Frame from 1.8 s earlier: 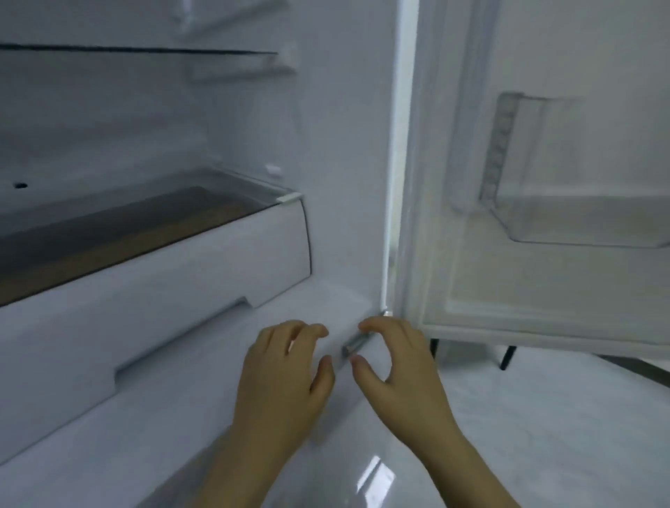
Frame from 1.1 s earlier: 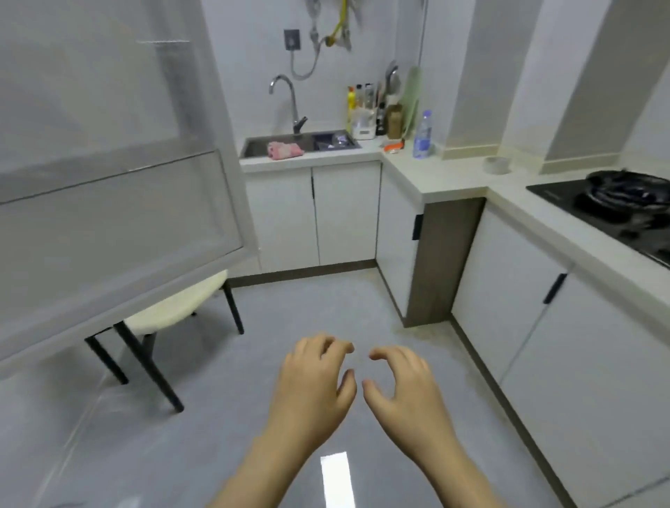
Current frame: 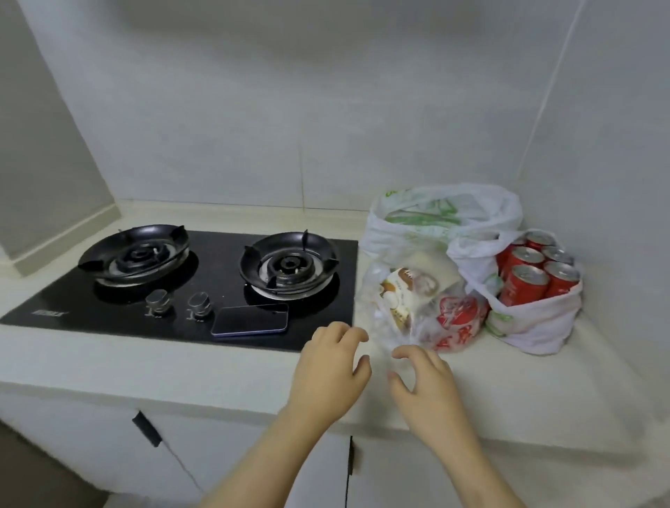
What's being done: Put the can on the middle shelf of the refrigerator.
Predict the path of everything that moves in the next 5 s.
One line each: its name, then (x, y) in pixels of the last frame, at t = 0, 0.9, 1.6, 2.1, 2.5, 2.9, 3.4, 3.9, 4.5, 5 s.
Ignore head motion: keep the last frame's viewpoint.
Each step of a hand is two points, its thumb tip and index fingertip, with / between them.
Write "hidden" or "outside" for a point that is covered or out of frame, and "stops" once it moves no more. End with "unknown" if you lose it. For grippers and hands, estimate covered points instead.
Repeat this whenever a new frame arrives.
red cola can: (522, 289) (522, 289) (528, 284) (524, 288) (522, 290) (521, 290) (539, 252) (495, 216) (275, 280) outside
red cola can: (558, 283) (558, 283) (553, 283) (559, 289) (557, 296) (561, 292) (595, 249) (566, 219) (332, 266) (85, 406)
left hand: (369, 351)/(367, 331) (530, 267)/(526, 253) (555, 283)/(525, 266) (544, 292)/(519, 263) (541, 292)/(518, 264) (538, 297)/(519, 268) (555, 259)/(543, 225) (523, 219)/(503, 181) (297, 280)/(278, 244) (40, 463)/outside
right hand: (390, 371)/(388, 349) (559, 276)/(552, 264) (540, 298)/(555, 294) (545, 290)/(563, 266) (542, 297)/(562, 267) (548, 299)/(561, 276) (569, 256)/(604, 226) (535, 229)/(578, 191) (315, 278)/(328, 235) (71, 434)/(48, 374)

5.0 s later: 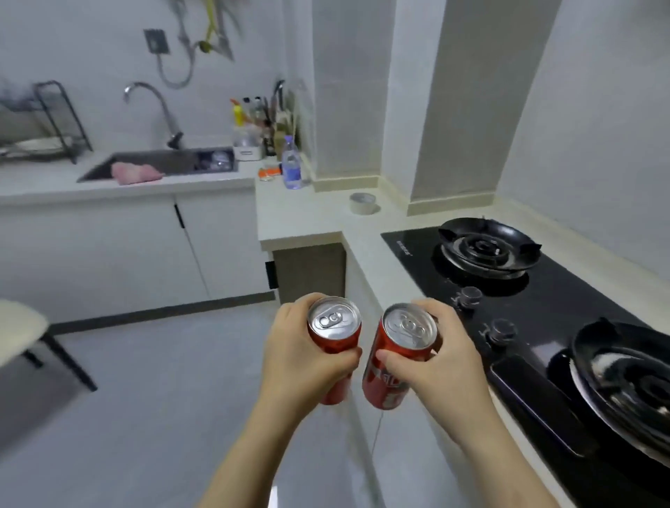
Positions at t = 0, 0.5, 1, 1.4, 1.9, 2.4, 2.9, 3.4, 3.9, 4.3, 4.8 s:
red cola can: (334, 346) outside hidden hidden hidden hidden hidden hidden hidden hidden hidden
red cola can: (398, 354) outside hidden hidden hidden hidden hidden hidden hidden hidden hidden
left hand: (357, 358)/(341, 302) outside unknown
right hand: (379, 360)/(400, 314) outside unknown

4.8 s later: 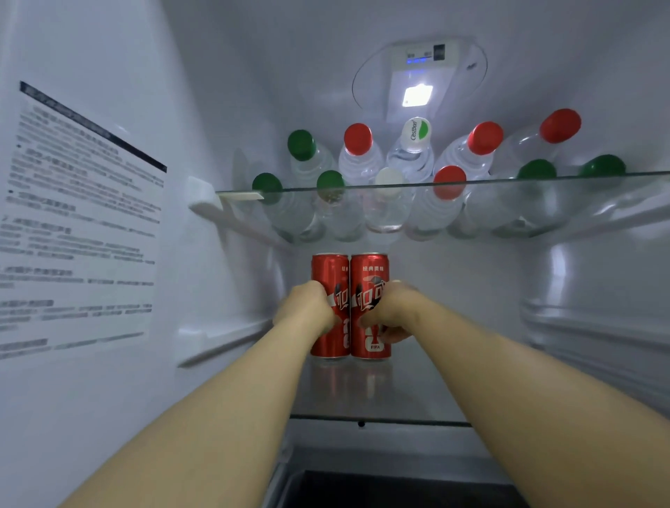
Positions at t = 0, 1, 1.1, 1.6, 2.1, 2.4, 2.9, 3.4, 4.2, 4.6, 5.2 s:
left hand: (335, 317)/(321, 303) (336, 326)/(326, 314) (339, 333)/(331, 320) (335, 345)/(332, 321) (332, 329)/(326, 328) (350, 313)/(341, 314) outside/(386, 507) unknown
right hand: (355, 324)/(371, 307) (362, 325)/(365, 315) (363, 328)/(363, 317) (355, 336)/(348, 324) (357, 327)/(358, 319) (368, 309)/(369, 311) outside/(439, 493) unknown

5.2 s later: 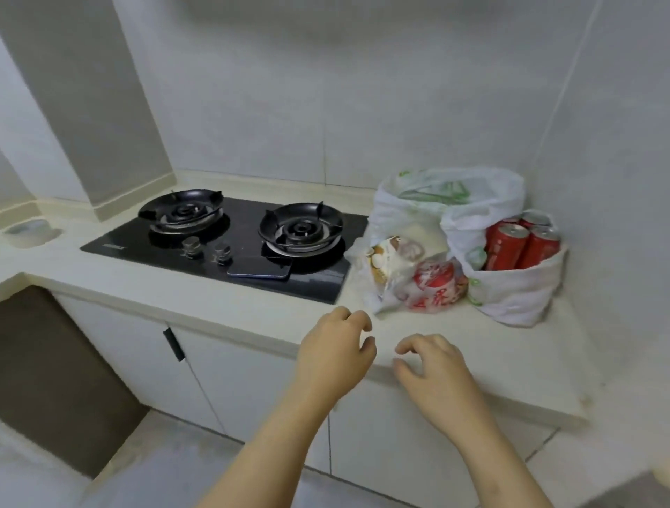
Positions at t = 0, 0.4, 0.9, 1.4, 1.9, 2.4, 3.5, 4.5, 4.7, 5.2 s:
red cola can: (505, 249) (505, 249) (505, 249) (504, 247) (501, 249) (498, 252) (437, 192) (307, 220) (285, 226) (235, 283)
red cola can: (538, 249) (538, 249) (538, 249) (529, 247) (527, 258) (523, 255) (496, 191) (354, 219) (332, 218) (279, 260)
left hand: (373, 325)/(370, 312) (436, 263)/(434, 259) (484, 245)/(505, 220) (487, 253)/(501, 242) (502, 258)/(498, 237) (505, 247)/(505, 222) (454, 201)/(445, 165) (322, 224)/(315, 200) (301, 230)/(285, 205) (252, 280)/(211, 265)
right hand: (397, 351)/(391, 339) (441, 288)/(438, 284) (520, 248)/(517, 243) (530, 250)/(540, 226) (519, 259)/(538, 248) (515, 253)/(538, 224) (471, 190)/(508, 160) (345, 221)/(356, 192) (320, 221)/(331, 190) (265, 268)/(260, 233)

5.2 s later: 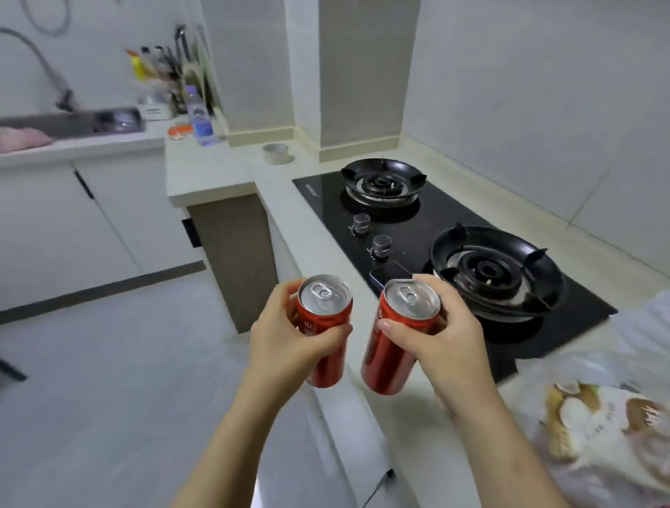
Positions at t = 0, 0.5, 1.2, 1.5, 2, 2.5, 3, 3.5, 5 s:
red cola can: (325, 329) (9, 464) hidden hidden hidden hidden hidden hidden hidden
red cola can: (399, 335) (117, 419) hidden hidden hidden hidden hidden hidden hidden
left hand: (350, 334)/(321, 287) (46, 450)/outside unknown
right hand: (376, 330)/(397, 283) (86, 425)/(97, 345) unknown

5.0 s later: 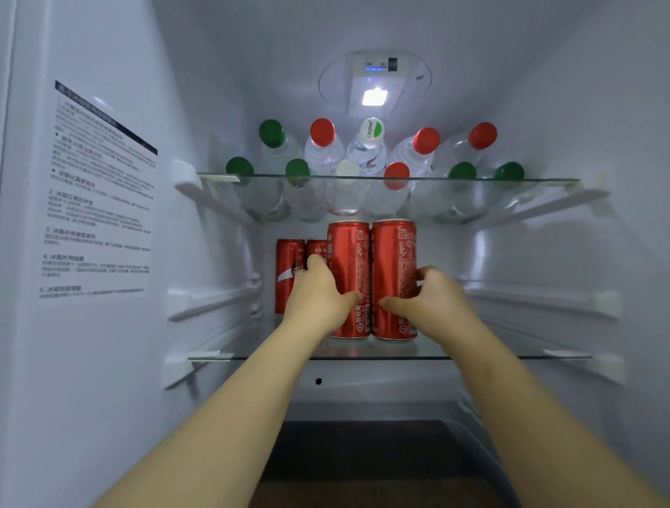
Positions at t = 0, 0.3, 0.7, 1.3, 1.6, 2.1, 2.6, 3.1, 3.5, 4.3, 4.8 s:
red cola can: (395, 280) (389, 279) (383, 279) (382, 279) (381, 277) (380, 277) (379, 277) (379, 277) (382, 280) (382, 280) hidden
left hand: (361, 288)/(329, 262) (358, 290)/(326, 260) (358, 288)/(331, 262) (358, 295)/(351, 286) (354, 316)/(356, 303) (337, 308)/(363, 289) (333, 311)/(357, 293) (336, 310)/(347, 294) (349, 284)/(355, 277) outside unknown
right hand: (376, 299)/(400, 278) (372, 298)/(393, 279) (370, 297)/(383, 283) (378, 292)/(383, 286) (376, 318)/(377, 307) (377, 308)/(383, 300) (374, 314)/(377, 305) (373, 306)/(377, 301) (389, 285)/(386, 276) outside unknown

